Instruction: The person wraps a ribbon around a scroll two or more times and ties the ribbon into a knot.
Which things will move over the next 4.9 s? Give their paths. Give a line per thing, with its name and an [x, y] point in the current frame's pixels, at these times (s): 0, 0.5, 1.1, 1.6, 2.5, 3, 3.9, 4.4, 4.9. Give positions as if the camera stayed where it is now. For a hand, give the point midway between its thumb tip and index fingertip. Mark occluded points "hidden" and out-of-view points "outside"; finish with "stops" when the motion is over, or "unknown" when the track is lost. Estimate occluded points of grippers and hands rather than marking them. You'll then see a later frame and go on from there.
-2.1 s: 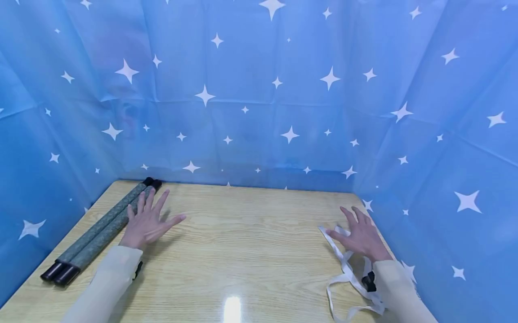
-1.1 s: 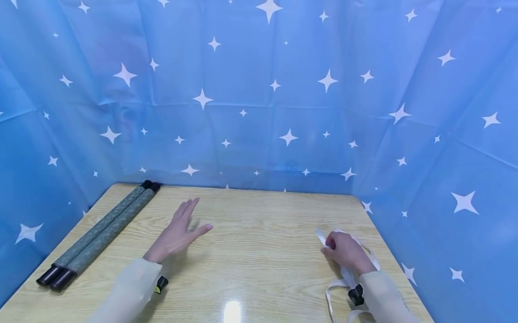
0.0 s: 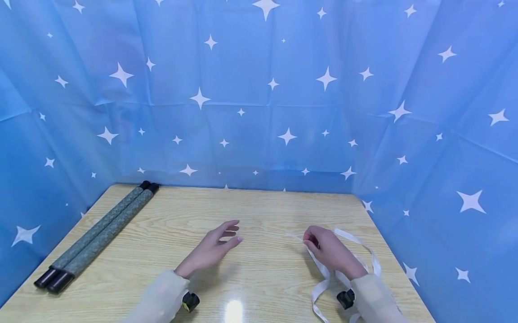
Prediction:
white ribbon: [325, 282] [305, 282] [292, 285] [285, 276] [276, 235] [274, 228] [270, 222] [267, 219] [263, 216]
left hand: [247, 230] [263, 237] [275, 247] [267, 242] [247, 224] [235, 214] [216, 204] [205, 200] [190, 197]
right hand: [311, 244] [294, 242] [278, 247] [267, 240] [291, 241] [297, 236] [311, 236] [316, 234] [321, 234]

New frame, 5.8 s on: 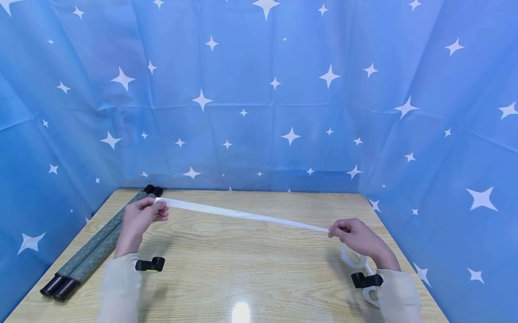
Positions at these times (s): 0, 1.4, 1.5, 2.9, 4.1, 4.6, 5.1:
white ribbon: [259, 217] [258, 236] [258, 236] [256, 245] [258, 247] stops
left hand: [170, 202] [153, 227] [153, 227] [149, 246] [146, 212] [133, 219] [136, 223]
right hand: [337, 232] [347, 243] [346, 244] [345, 253] stops

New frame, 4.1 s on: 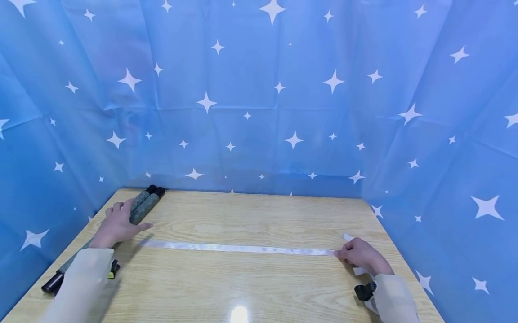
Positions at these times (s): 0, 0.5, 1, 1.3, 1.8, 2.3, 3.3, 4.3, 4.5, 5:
white ribbon: [259, 249] [260, 249] [261, 249] [260, 249] [260, 250] [260, 250] [260, 250] [280, 250] stops
green rolled scroll: [109, 237] [109, 237] [109, 235] [120, 234] [132, 235] [157, 236] [230, 246] [258, 256] stops
left hand: [148, 211] [135, 219] [138, 223] [141, 214] [147, 210] [171, 207] [241, 217] [268, 228] [267, 229] [263, 237]

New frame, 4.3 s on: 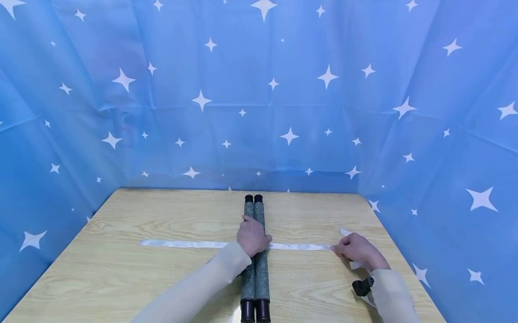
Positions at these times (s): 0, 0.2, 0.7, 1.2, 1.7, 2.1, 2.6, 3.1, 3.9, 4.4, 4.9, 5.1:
left hand: [264, 225] [264, 226] [260, 234] [232, 226] [220, 242] [217, 245] [212, 242] [190, 235] [147, 230] [120, 231] [115, 238] [122, 231]
right hand: [345, 252] [345, 252] [344, 253] [344, 253] [343, 253] [343, 253] [342, 253] [346, 246] [369, 238] [387, 231] [390, 235] [383, 231]

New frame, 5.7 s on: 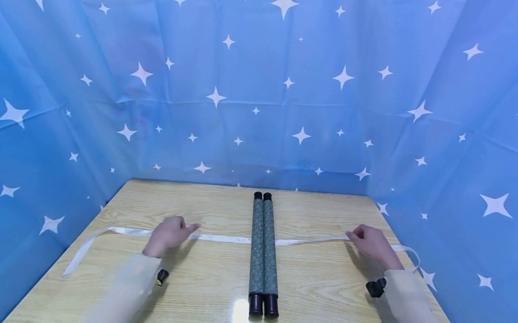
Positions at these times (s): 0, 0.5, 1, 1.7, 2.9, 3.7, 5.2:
white ribbon: [280, 242] [280, 242] [280, 241] [281, 240] [287, 216] [268, 215] [275, 228]
left hand: [197, 231] [222, 238] [224, 236] [230, 213] [268, 209] [276, 214] [272, 211]
right hand: [357, 236] [343, 242] [344, 243] [337, 221] [292, 202] [273, 210] [300, 227]

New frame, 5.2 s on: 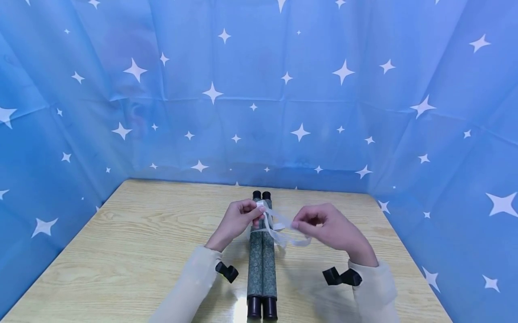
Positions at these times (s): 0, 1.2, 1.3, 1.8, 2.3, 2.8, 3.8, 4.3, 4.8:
white ribbon: [274, 228] [264, 227] [265, 227] [265, 225] [266, 225] [269, 216] [264, 213] [260, 215] [257, 217]
left hand: [270, 211] [273, 214] [273, 214] [273, 215] [273, 213] [269, 205] [235, 191] [206, 187] [182, 196]
right hand: [299, 228] [272, 227] [274, 226] [278, 223] [274, 215] [277, 221] [305, 213] [327, 222] [351, 223]

